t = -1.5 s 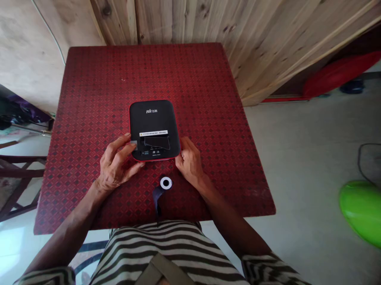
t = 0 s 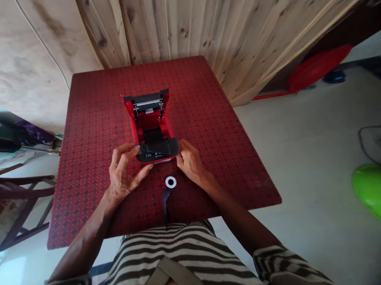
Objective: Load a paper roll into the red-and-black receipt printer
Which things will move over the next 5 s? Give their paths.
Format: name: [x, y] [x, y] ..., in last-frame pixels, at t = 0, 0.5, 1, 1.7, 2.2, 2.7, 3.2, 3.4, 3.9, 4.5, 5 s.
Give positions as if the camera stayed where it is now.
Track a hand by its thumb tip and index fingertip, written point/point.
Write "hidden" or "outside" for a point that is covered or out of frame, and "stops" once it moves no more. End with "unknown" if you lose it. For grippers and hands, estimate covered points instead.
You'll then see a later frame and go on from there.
black paper roll with white core: [152, 135] [149, 135] [149, 132] [193, 131] stops
black paper roll with white core: [170, 184] [170, 184] [170, 184] [170, 184] [171, 183] [170, 141] [150, 134] [151, 135] [147, 134] hidden hidden
left hand: [151, 164]/[140, 150] [149, 165]/[139, 148] [148, 165]/[139, 148] [150, 165]/[139, 147] [150, 165]/[140, 148] [150, 166]/[140, 148] [149, 166]/[140, 147] [149, 166]/[140, 147] [135, 154]/[126, 133] [140, 141]/[148, 129] [154, 173]/[150, 139]
right hand: [179, 151]/[170, 150] [152, 136]/[149, 136] [151, 134]/[148, 133] [192, 137]/[191, 128] [173, 187]/[167, 175] [171, 149]/[162, 138] [157, 133]/[153, 134] [155, 134]/[152, 135] [154, 145]/[146, 142] [163, 157]/[153, 158] [164, 160]/[156, 156]

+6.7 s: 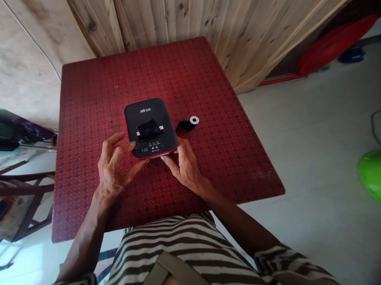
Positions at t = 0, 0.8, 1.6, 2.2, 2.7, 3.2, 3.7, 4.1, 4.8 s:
red-and-black receipt printer: [151, 129] [146, 122] [148, 120] [146, 120] [144, 119] [147, 121] [148, 121] [150, 120] [146, 122]
black paper roll with white core: [192, 123] [148, 126] [152, 120] [192, 123] [192, 123] [219, 125] [147, 127] stops
left hand: [146, 159]/[136, 146] [147, 159]/[135, 143] [147, 160]/[137, 142] [147, 159]/[137, 142] [148, 159]/[138, 141] [148, 159]/[138, 142] [149, 160]/[138, 143] [148, 160]/[138, 142] [120, 121]/[103, 92]
right hand: [163, 156]/[167, 138] [152, 118]/[145, 122] [153, 126]/[145, 120] [170, 178]/[164, 171] [203, 135]/[205, 123] [208, 137]/[212, 121] [155, 124]/[149, 130] [154, 120]/[149, 127] [154, 150]/[148, 144]

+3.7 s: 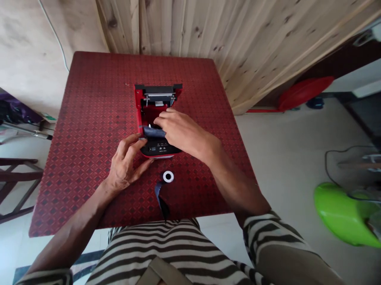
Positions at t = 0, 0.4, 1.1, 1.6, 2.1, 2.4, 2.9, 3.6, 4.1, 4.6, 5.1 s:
red-and-black receipt printer: [157, 121] [159, 121] [159, 121] [162, 126] [160, 128] [160, 128] [158, 130] [158, 129] [157, 122] stops
left hand: [151, 159]/[147, 140] [150, 159]/[147, 140] [139, 114]/[127, 84] [149, 118]/[160, 113] [159, 163]/[160, 132] [161, 166]/[158, 133] [149, 160]/[145, 140] [151, 159]/[146, 141] [152, 158]/[144, 141] [151, 160]/[144, 138] [150, 159]/[145, 138]
right hand: [163, 126]/[155, 130] [162, 122]/[155, 127] [161, 149]/[157, 142] [167, 147]/[160, 149] [167, 150]/[158, 149] [165, 151]/[157, 147] [180, 137]/[173, 138] [180, 136]/[173, 140] [182, 135]/[176, 134] [155, 127]/[150, 127] [156, 126]/[150, 124]

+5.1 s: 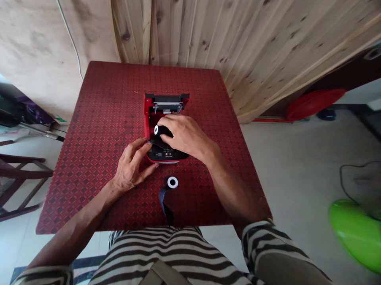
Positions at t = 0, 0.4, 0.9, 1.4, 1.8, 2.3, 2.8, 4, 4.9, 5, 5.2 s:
black paper roll with white core: [162, 131] [210, 130] [201, 141] stops
black paper roll with white core: [172, 183] [172, 183] [172, 183] [172, 183] [189, 145] [163, 131] [164, 132] [164, 136] stops
left hand: [156, 163]/[152, 143] [156, 163]/[152, 143] [157, 164]/[152, 143] [158, 165]/[153, 143] [157, 165]/[153, 143] [157, 165]/[153, 143] [158, 165]/[153, 143] [155, 165]/[147, 137] [162, 152]/[165, 136] [163, 159]/[166, 138] [166, 169]/[166, 138]
right hand: [163, 132]/[157, 130] [205, 136]/[210, 127] [202, 153]/[211, 142] [169, 184]/[167, 177] [189, 155]/[184, 143] [171, 132]/[162, 131] [173, 135]/[165, 133] [175, 152]/[157, 141] [176, 155]/[166, 155] [176, 155]/[167, 154] [175, 158]/[167, 153]

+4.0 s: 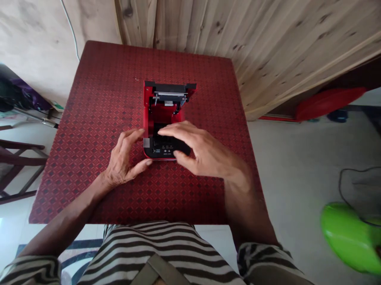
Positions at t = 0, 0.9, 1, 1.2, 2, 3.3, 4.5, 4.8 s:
red-and-black receipt printer: [167, 121] [166, 130] [167, 129] [166, 129] [165, 131] [164, 121] [167, 123] [168, 121]
black paper roll with white core: [163, 130] [163, 130] [163, 130] [163, 130] [163, 130] [163, 130] [162, 122] [161, 122]
left hand: [151, 161]/[144, 131] [160, 148]/[164, 130] [161, 156]/[165, 132] [163, 166]/[165, 133] [153, 159]/[148, 140] [158, 159]/[147, 143] [155, 160]/[152, 142] [156, 160]/[153, 142]
right hand: [174, 148]/[155, 135] [175, 152]/[164, 151] [174, 152]/[165, 151] [173, 155]/[165, 150] [172, 164]/[185, 147] [177, 160]/[183, 147] [166, 123]/[161, 122] [164, 122]/[160, 125]

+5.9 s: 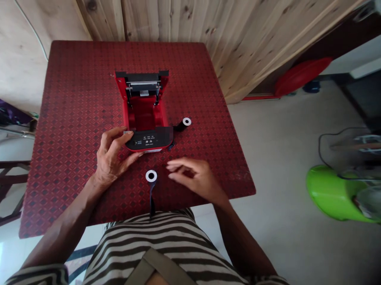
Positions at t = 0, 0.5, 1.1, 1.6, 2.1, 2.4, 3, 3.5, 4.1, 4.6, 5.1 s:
red-and-black receipt printer: [146, 113] [145, 113] [146, 114] [146, 113] [147, 113] [145, 113] [147, 120] [147, 122] stops
black paper roll with white core: [185, 124] [185, 124] [146, 119] [145, 122] [143, 122] [143, 122] hidden hidden hidden hidden hidden
left hand: [141, 153]/[134, 134] [141, 152]/[133, 134] [141, 154]/[134, 135] [143, 154]/[131, 133] [141, 158]/[130, 132] [112, 122]/[105, 93] [133, 129]/[142, 117] [143, 156]/[142, 123] [141, 156]/[132, 124] [135, 152]/[129, 133] [138, 153]/[128, 134]
right hand: [170, 173]/[167, 162] [180, 130]/[182, 121] [151, 121]/[143, 118] [146, 123]/[143, 126] [143, 123]/[136, 118] [146, 134]/[144, 137] [154, 144]/[146, 145] [153, 145]/[146, 142] [174, 123]/[166, 124] [169, 126]/[163, 132] [170, 127]/[164, 133]

